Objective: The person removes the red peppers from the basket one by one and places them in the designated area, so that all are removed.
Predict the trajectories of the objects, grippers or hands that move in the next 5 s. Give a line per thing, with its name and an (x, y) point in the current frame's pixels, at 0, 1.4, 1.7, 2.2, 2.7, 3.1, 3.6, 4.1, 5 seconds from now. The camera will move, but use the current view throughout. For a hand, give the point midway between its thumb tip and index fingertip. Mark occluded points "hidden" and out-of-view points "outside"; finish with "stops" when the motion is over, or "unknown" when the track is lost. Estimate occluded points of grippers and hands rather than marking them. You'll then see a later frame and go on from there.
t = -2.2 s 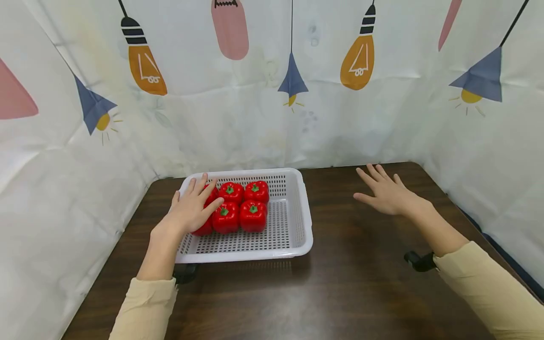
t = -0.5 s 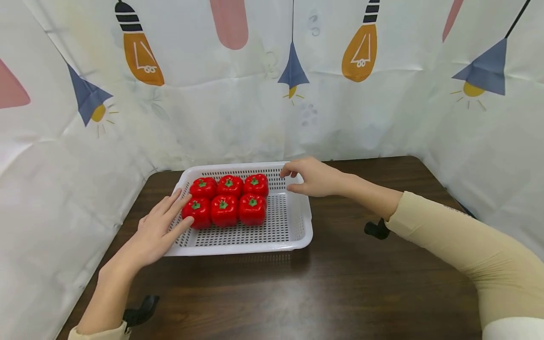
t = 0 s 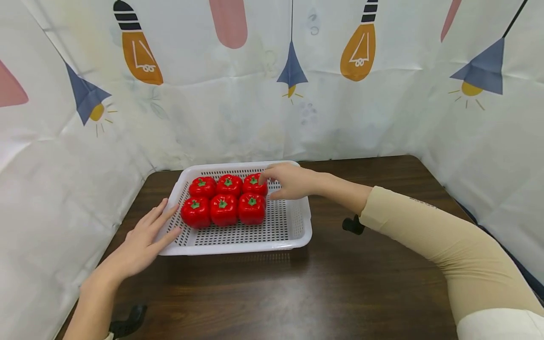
red bell pepper: (252, 209) (250, 211) (252, 213) (253, 215) (259, 213) (266, 204) (282, 188) (302, 174) (327, 174)
right hand: (256, 193) (238, 215) (239, 216) (240, 221) (246, 219) (254, 210) (271, 192) (292, 178) (319, 177)

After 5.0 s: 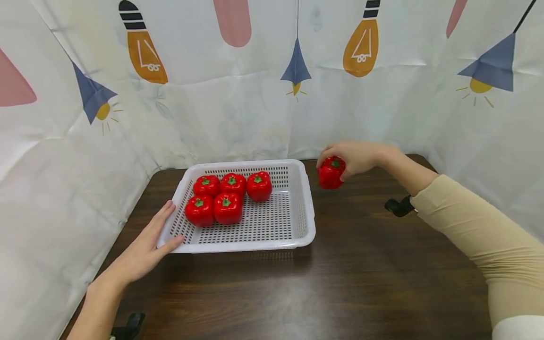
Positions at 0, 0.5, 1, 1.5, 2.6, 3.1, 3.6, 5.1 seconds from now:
red bell pepper: (332, 173) (331, 181) (326, 185) (322, 182) stops
right hand: (324, 176) (323, 183) (317, 184) (314, 181) (313, 169) (296, 161) (266, 167) (245, 190)

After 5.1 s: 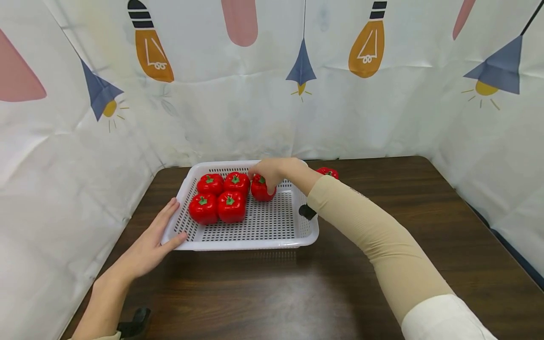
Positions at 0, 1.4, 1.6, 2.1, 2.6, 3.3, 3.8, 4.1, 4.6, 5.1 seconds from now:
red bell pepper: (263, 187) (271, 174) (276, 170) (300, 161) (326, 162) (358, 168) (360, 175) (360, 177) (357, 179) (354, 181)
right hand: (249, 189) (261, 176) (266, 173) (291, 163) (317, 163) (349, 169) (353, 176) (352, 178) (349, 178) (346, 179)

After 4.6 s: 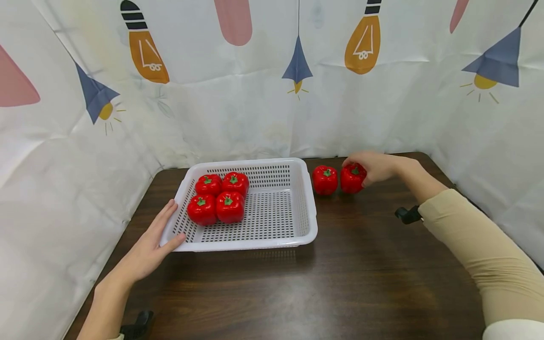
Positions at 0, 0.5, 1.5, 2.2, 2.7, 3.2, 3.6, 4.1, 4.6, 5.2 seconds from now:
right hand: (347, 176) (344, 177) (335, 162) (295, 162) (264, 172) (232, 189) (220, 200) (217, 212) (219, 215) (220, 219)

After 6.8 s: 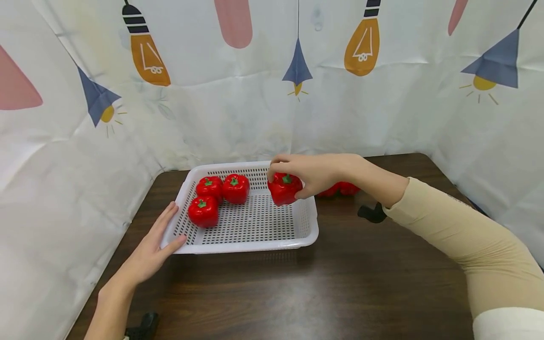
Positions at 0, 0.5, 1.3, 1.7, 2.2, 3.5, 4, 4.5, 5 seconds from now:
red bell pepper: (285, 189) (324, 175) (376, 161) (386, 164) (382, 171) (373, 177) stops
right hand: (275, 194) (317, 176) (368, 161) (379, 166) (374, 173) (366, 170) (350, 156) (310, 151) (271, 163)

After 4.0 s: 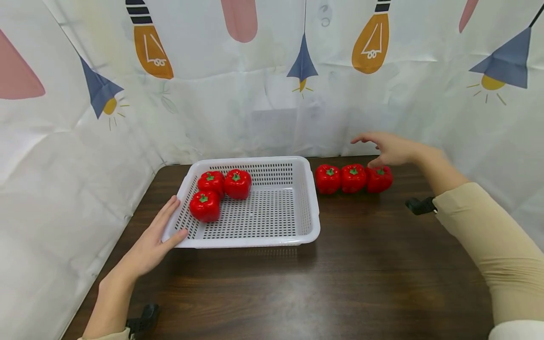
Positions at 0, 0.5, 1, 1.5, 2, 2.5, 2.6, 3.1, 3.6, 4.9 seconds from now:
red bell pepper: (237, 184) (237, 184) (237, 184) (237, 184) (238, 185) (236, 186) (236, 186) (238, 188) (244, 187) (281, 179)
right hand: (353, 154) (314, 148) (274, 160) (246, 171) (228, 183) (223, 185) (223, 185) (223, 187) (230, 187) (271, 182)

